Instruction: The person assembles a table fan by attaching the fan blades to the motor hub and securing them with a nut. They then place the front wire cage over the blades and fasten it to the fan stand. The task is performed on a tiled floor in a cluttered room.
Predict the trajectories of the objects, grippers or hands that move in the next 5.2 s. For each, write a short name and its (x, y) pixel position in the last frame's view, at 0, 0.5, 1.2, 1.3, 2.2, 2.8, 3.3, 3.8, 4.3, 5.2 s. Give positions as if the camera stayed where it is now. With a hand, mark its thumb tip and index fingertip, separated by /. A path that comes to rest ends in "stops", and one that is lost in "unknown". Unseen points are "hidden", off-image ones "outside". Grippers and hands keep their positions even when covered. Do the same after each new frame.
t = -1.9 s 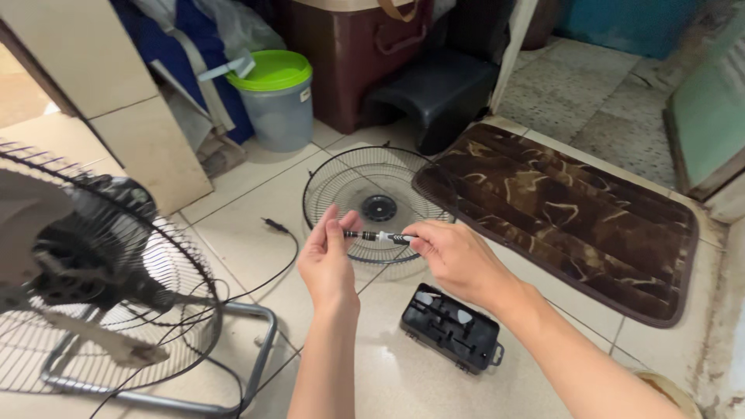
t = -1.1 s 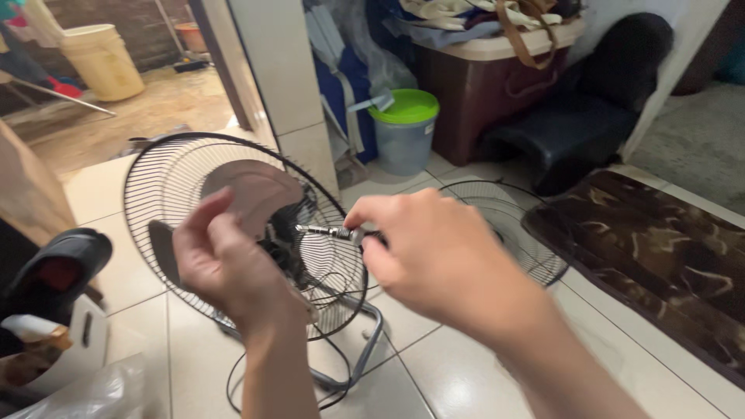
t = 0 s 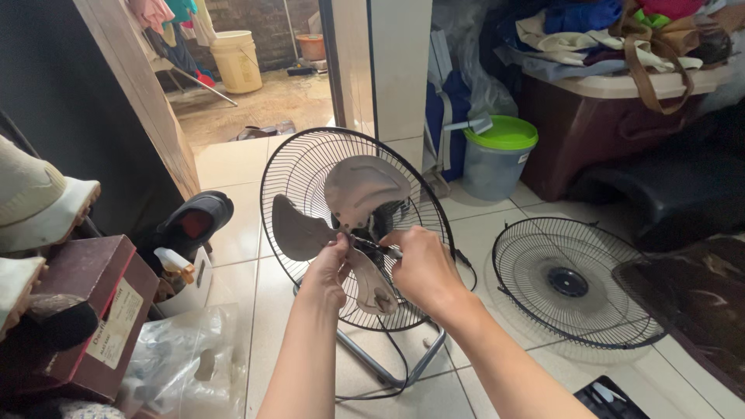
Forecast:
black and silver screwdriver: (393, 254) (391, 251) (392, 253) (389, 252) (390, 248) (389, 252) (389, 250) (387, 251) (384, 266) (383, 260)
right hand: (403, 265)/(385, 241) (402, 262)/(383, 239) (399, 259)/(380, 238) (398, 258)/(376, 239) (407, 258)/(380, 238) (407, 259)/(379, 240) (407, 254)/(379, 237) (409, 261)/(383, 244) (376, 275)/(385, 257) (383, 259)/(386, 266)

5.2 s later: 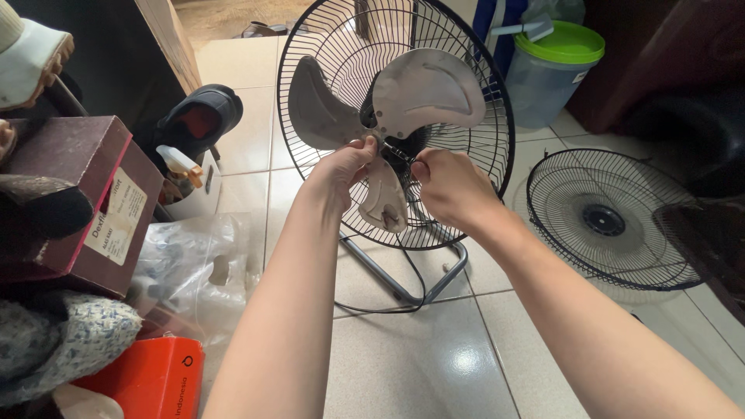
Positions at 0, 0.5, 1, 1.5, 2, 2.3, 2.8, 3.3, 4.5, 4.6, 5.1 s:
black and silver screwdriver: (417, 165) (417, 164) (419, 168) (420, 161) (422, 168) (418, 164) (422, 168) (418, 160) (532, 84) (579, 65) outside
left hand: (377, 141)/(377, 147) (377, 140)/(376, 143) (375, 139)/(376, 142) (373, 137)/(371, 140) (375, 140)/(373, 142) (375, 140)/(373, 141) (376, 138)/(376, 141) (374, 139)/(374, 144) (397, 64)/(348, 53) (429, 56)/(385, 31) (685, 128)/(685, 67)
right hand: (417, 164)/(418, 174) (410, 166)/(417, 175) (409, 173)/(417, 157) (414, 161)/(412, 160) (418, 158)/(410, 175) (412, 167)/(410, 173) (397, 171)/(406, 161) (410, 167)/(404, 166) (478, 118)/(506, 108) (501, 100)/(523, 97) (691, 168)/(690, 168)

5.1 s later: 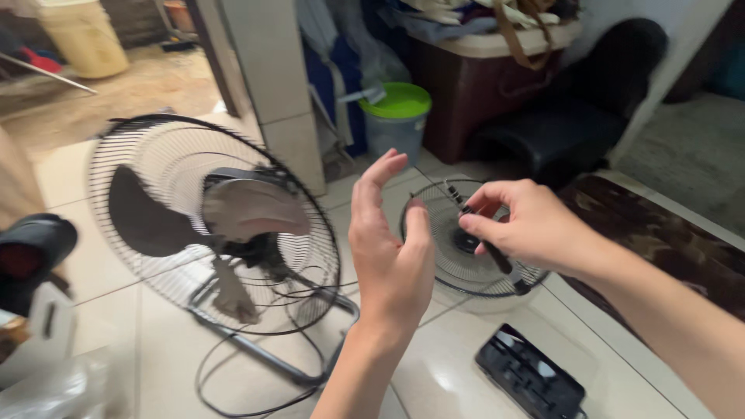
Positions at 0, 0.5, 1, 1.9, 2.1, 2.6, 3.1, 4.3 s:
black and silver screwdriver: (480, 230) (564, 310) (569, 338) hidden hidden (572, 332) stops
round black wire front fan cage: (468, 239) (468, 239) (468, 239) (472, 237) (477, 233) (498, 225) (576, 215) (264, 265)
left hand: (415, 205)/(399, 161) (488, 278)/(465, 253) (491, 290)/(468, 274) (460, 286)/(436, 267) (469, 282)/(443, 263) (506, 240)/(472, 212) (483, 118)/(462, 74) (1, 118)/(34, 137)
right hand: (455, 221)/(462, 217) (531, 304)/(533, 294) (546, 344)/(546, 334) (500, 285)/(495, 281) (519, 263)/(512, 261) (554, 192)/(544, 181) (657, 48)/(611, 43) (279, 16)/(287, 74)

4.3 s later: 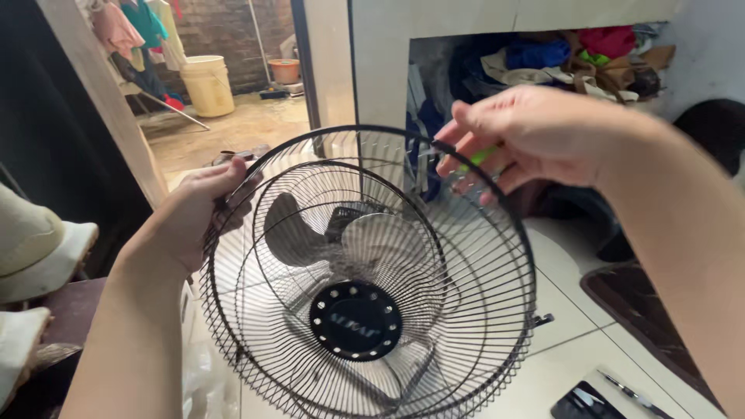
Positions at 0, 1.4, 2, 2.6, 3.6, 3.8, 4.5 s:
round black wire front fan cage: (363, 291) (366, 275) (354, 252) (387, 235) (379, 242) (374, 244) (372, 249)
left hand: (239, 161)/(252, 175) (232, 206)/(245, 203) (229, 222)/(234, 221) (261, 214)/(272, 214) (260, 213)/(267, 217) (256, 212)/(261, 219) (260, 224)/(273, 234)
right hand: (453, 114)/(439, 148) (443, 219)/(429, 204) (451, 195)/(446, 184) (494, 147)/(487, 173) (483, 168)/(478, 189) (480, 168)/(474, 191) (480, 174)/(471, 196)

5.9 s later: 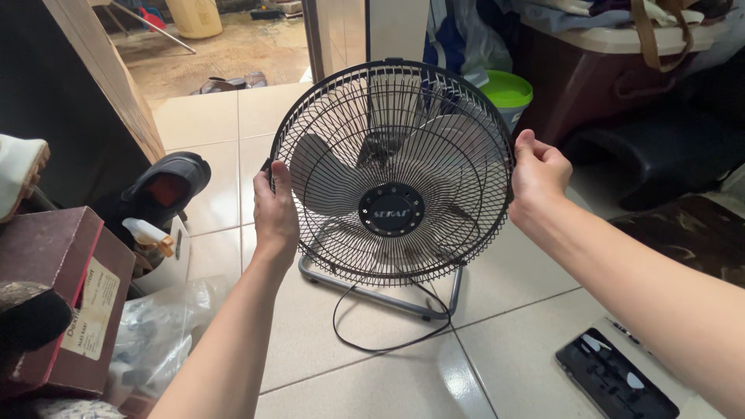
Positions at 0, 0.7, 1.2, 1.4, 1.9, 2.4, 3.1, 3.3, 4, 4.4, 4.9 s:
round black wire front fan cage: (391, 190) (415, 186) (412, 197) (410, 194) (408, 198) (418, 196) (419, 192) (423, 190) (406, 193) (406, 191) (406, 198)
left hand: (277, 161)/(275, 171) (306, 173)/(288, 181) (303, 175)/(290, 184) (302, 176)/(286, 182) (339, 105)/(286, 62) (433, 63)/(430, 57) (416, 71)/(413, 65) (421, 73)/(415, 71) (403, 70)/(402, 70) (492, 110)/(482, 104) (508, 140)/(501, 134)
right hand: (527, 130)/(519, 141) (531, 114)/(520, 124) (523, 125)/(521, 137) (521, 126)/(521, 137) (520, 124)/(521, 136) (523, 127)/(521, 137) (525, 131)/(518, 131) (531, 135)/(529, 125) (515, 155)/(510, 151) (518, 161)/(517, 153) (528, 188)/(537, 177)

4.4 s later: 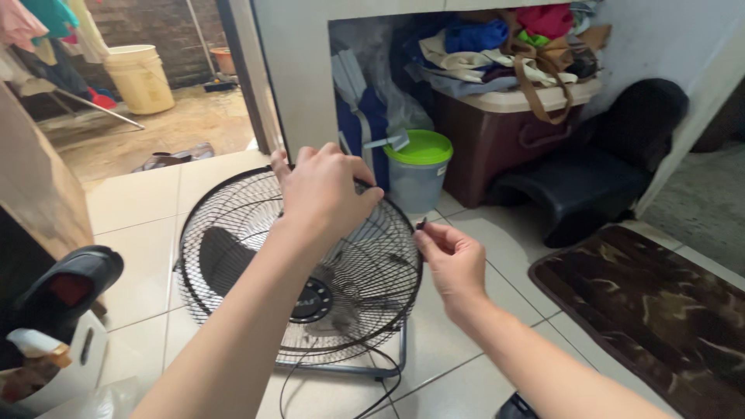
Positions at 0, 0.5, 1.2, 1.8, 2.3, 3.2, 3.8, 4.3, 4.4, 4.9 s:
round black wire front fan cage: (305, 279) (299, 290) (293, 293) (294, 296) (300, 295) (326, 258) (308, 265) stops
table fan body with rear cage and stand: (303, 256) (299, 268) (294, 269) (292, 273) (294, 274) (307, 238) (283, 250) stops
left hand: (374, 196)/(366, 190) (392, 224)/(385, 218) (391, 222)/(384, 218) (389, 222)/(383, 218) (376, 195)/(358, 181) (242, 280)/(201, 274) (240, 282)/(183, 263) (240, 280)/(186, 269) (241, 280)/(189, 271) (229, 278)/(204, 271)
right hand: (418, 234)/(418, 226) (422, 266)/(432, 252) (419, 268)/(409, 244) (415, 268)/(409, 242) (371, 299)/(411, 228) (393, 242)/(402, 153) (264, 291)/(197, 215) (259, 286)/(203, 221) (258, 287)/(202, 224) (256, 287)/(201, 228)

